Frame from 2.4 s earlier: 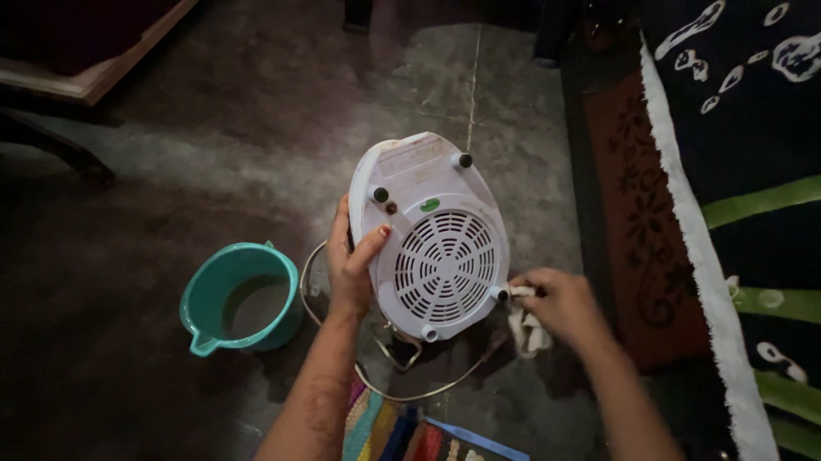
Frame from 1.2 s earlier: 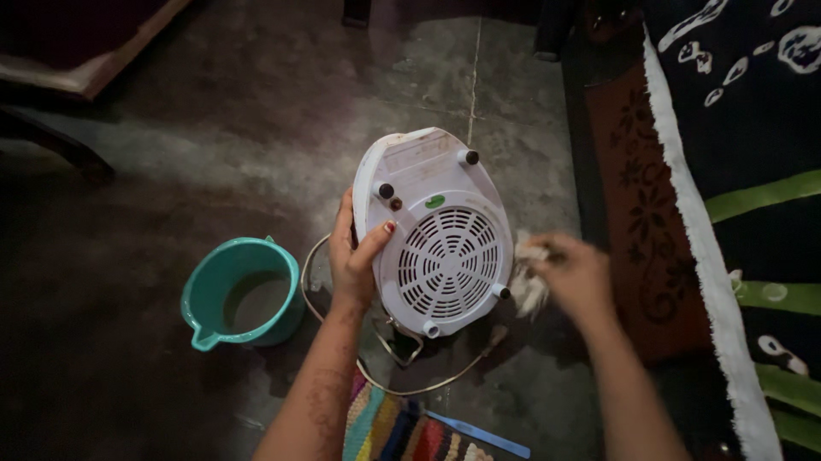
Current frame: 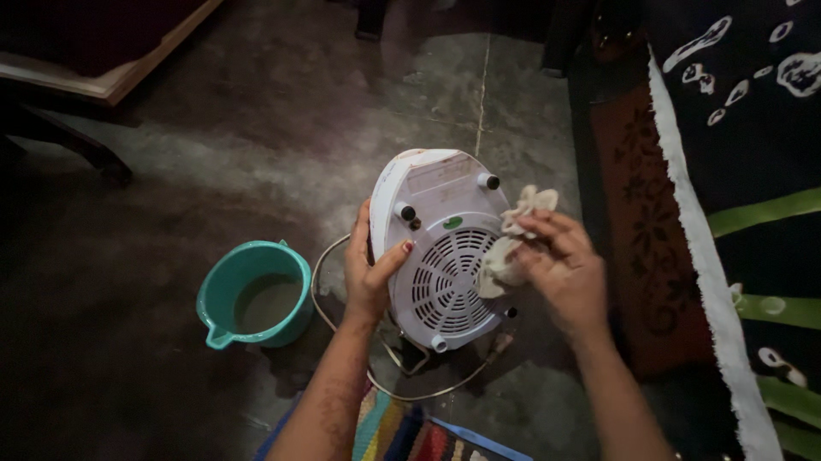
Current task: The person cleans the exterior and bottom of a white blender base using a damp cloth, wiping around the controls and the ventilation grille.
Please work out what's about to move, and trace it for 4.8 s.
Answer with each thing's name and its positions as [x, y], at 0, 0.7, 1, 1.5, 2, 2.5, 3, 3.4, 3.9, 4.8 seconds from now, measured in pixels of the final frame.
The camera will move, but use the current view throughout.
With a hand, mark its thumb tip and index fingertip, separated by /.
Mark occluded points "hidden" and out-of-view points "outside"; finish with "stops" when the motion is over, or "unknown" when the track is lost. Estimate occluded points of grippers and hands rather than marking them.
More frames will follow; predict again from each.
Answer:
off-white cleaning cloth: [513, 243] [470, 237] [497, 245] [489, 242] [495, 239] [484, 241] [468, 239] [460, 242] [453, 245] [434, 334]
left hand: [405, 249]/[389, 194] [405, 252]/[387, 195] [406, 254]/[386, 194] [406, 256]/[388, 195] [407, 254]/[386, 195] [409, 258]/[391, 195] [412, 259]/[387, 195] [413, 259]/[387, 196] [411, 258]/[387, 201] [424, 259]/[391, 205]
right hand: [527, 243]/[528, 220] [483, 241]/[475, 212] [500, 240]/[500, 207] [495, 234]/[491, 207] [512, 227]/[506, 193] [483, 245]/[485, 212] [444, 264]/[435, 235] [445, 272]/[440, 246] [453, 266]/[446, 239] [446, 378]/[413, 366]

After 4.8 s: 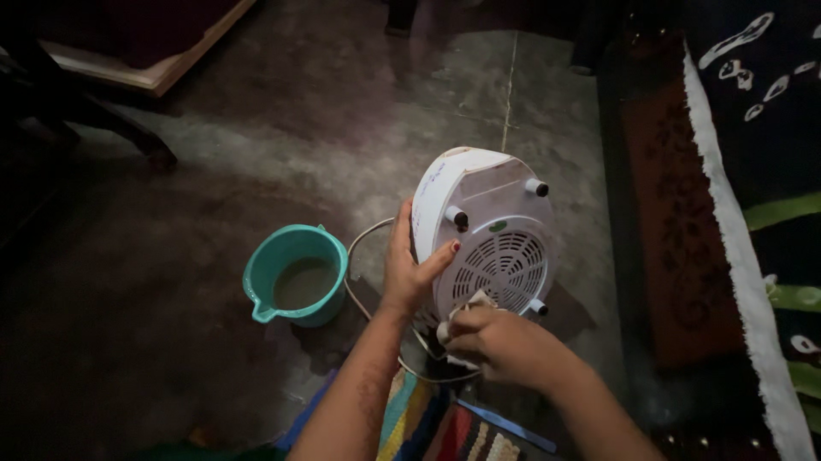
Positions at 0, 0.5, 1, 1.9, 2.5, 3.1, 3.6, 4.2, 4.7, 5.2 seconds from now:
off-white cleaning cloth: [462, 320] [458, 319] [464, 280] [510, 218] [518, 210] [525, 201] [530, 204] [530, 206] [522, 223] [515, 247]
left hand: [457, 246]/[425, 194] [453, 252]/[423, 196] [449, 244]/[419, 197] [474, 265]/[417, 197] [475, 269]/[425, 198] [474, 275]/[428, 202] [473, 278]/[423, 205] [475, 280]/[427, 208] [470, 286]/[428, 211] [481, 276]/[421, 194]
right hand: [473, 362]/[441, 349] [465, 358]/[432, 346] [466, 311]/[444, 290] [491, 248]/[479, 216] [507, 239]/[491, 208] [510, 235]/[492, 204] [529, 226]/[516, 184] [528, 236]/[518, 191] [531, 226]/[541, 185] [521, 218]/[521, 186]

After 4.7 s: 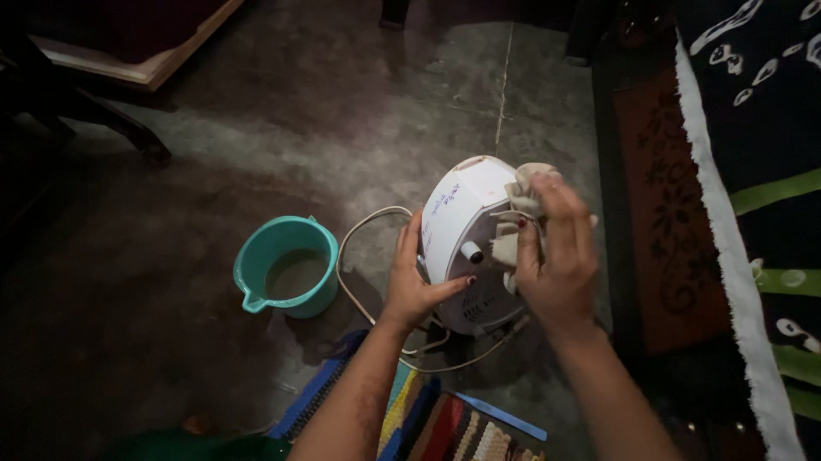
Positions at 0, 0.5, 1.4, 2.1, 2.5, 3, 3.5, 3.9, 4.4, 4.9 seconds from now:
white blender base: [481, 241] [481, 244] [472, 253] [462, 260] [456, 256] [457, 253] [455, 254] [462, 257] stops
off-white cleaning cloth: [518, 218] [511, 241] [476, 206] [483, 281] [465, 215] [482, 258] [475, 254] [472, 234] [462, 230] [471, 240]
left hand: [468, 281]/[425, 206] [479, 271]/[418, 190] [478, 273]/[436, 185] [459, 289]/[418, 198] [462, 284]/[422, 196] [462, 278]/[421, 192] [464, 282]/[422, 193] stops
right hand: [528, 221]/[537, 179] [517, 212]/[517, 180] [474, 192]/[474, 177] [486, 274]/[457, 250] [471, 227]/[465, 196] [479, 253]/[463, 234] [480, 253]/[461, 234] [472, 241]/[458, 214] [462, 219]/[453, 205] [480, 229]/[457, 220]

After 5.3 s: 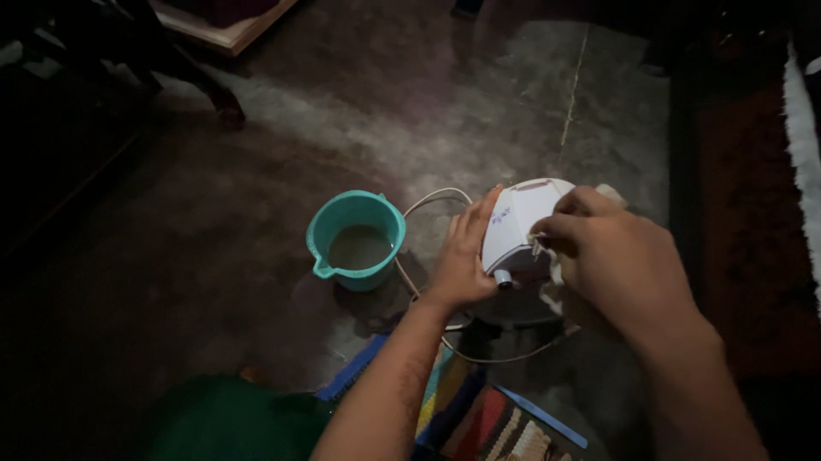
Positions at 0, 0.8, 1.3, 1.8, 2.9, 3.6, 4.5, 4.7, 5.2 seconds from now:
white blender base: [526, 250] [524, 242] [525, 245] [527, 245] [528, 246] [525, 248] [546, 250] [545, 243] [551, 250]
off-white cleaning cloth: [552, 269] [543, 243] [549, 259] [549, 263] [561, 274] [543, 269] [575, 216] [577, 214] [584, 220]
left hand: [506, 267]/[499, 184] [526, 272]/[499, 180] [502, 265]/[499, 182] [506, 260]/[500, 178] [518, 270]/[500, 187] [508, 269]/[497, 186] [507, 267]/[493, 188] [507, 269]/[488, 186] [515, 264]/[498, 186]
right hand: [563, 256]/[537, 232] [551, 221]/[533, 202] [552, 231]/[538, 214] [557, 243]/[541, 219] [562, 241]/[553, 222] [549, 227]/[538, 214] [512, 210]/[512, 202] [523, 272]/[522, 236] [518, 208]/[516, 197]

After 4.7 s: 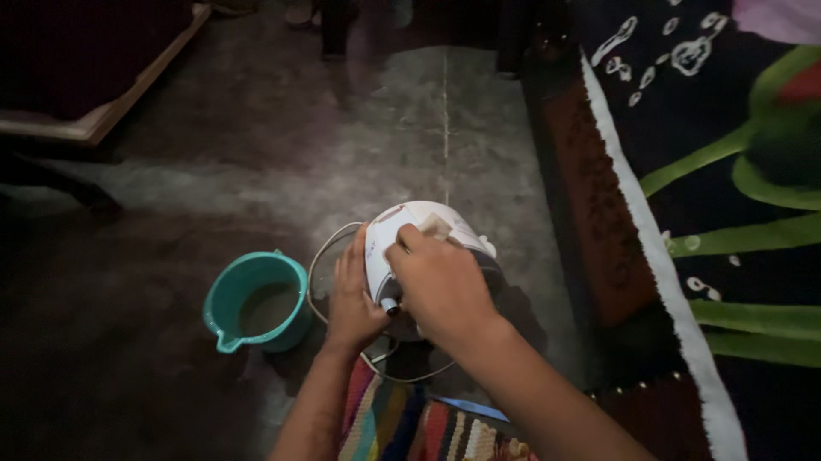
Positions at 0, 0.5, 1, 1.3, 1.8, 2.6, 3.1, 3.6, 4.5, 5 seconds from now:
white blender base: [430, 260] [438, 265] [419, 264] [417, 263] [418, 264] [415, 268] [421, 260] [449, 261] [423, 259] [417, 261]
off-white cleaning cloth: [439, 230] [453, 231] [444, 231] [440, 236] [440, 261] [442, 291] [443, 208] [471, 355] [469, 254] [460, 261]
left hand: [405, 294]/[362, 223] [412, 287]/[372, 221] [424, 302]/[368, 221] [408, 294]/[373, 215] [427, 290]/[387, 215] [422, 267]/[393, 214] [437, 262]/[413, 217] [445, 276]/[409, 217] [434, 276]/[382, 205] [427, 278]/[379, 205]
right hand: [409, 297]/[398, 264] [393, 237]/[388, 227] [432, 221]/[417, 207] [423, 212]/[412, 203] [425, 242]/[412, 229] [404, 229]/[398, 222] [419, 248]/[411, 233] [447, 296]/[442, 285] [439, 200]/[431, 189] [432, 207]/[426, 195]

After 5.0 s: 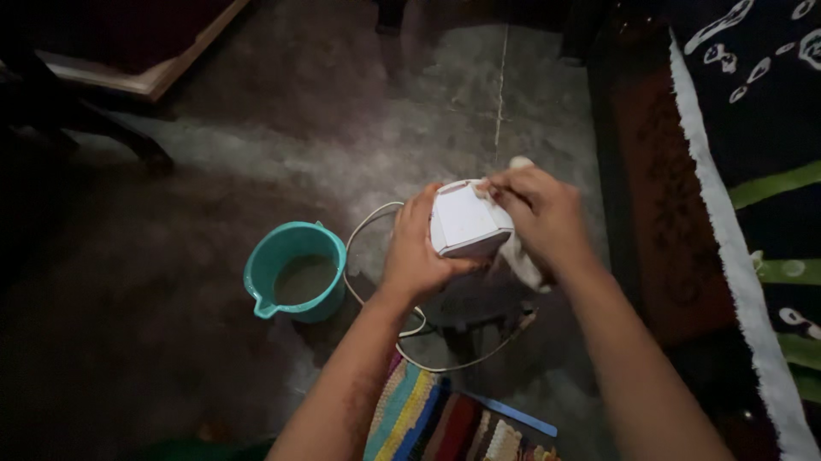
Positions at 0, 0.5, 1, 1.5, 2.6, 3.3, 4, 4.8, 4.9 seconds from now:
off-white cleaning cloth: [520, 252] [528, 284] [513, 289] [520, 176] [498, 167] [476, 301] [483, 300] [483, 294] [482, 300]
right hand: [496, 191]/[491, 178] [516, 224]/[502, 210] [515, 246]/[490, 221] [496, 226]/[478, 205] [473, 213]/[465, 196] [485, 271]/[458, 240] [493, 277]/[458, 238] [487, 253]/[461, 227] [482, 259]/[459, 231]

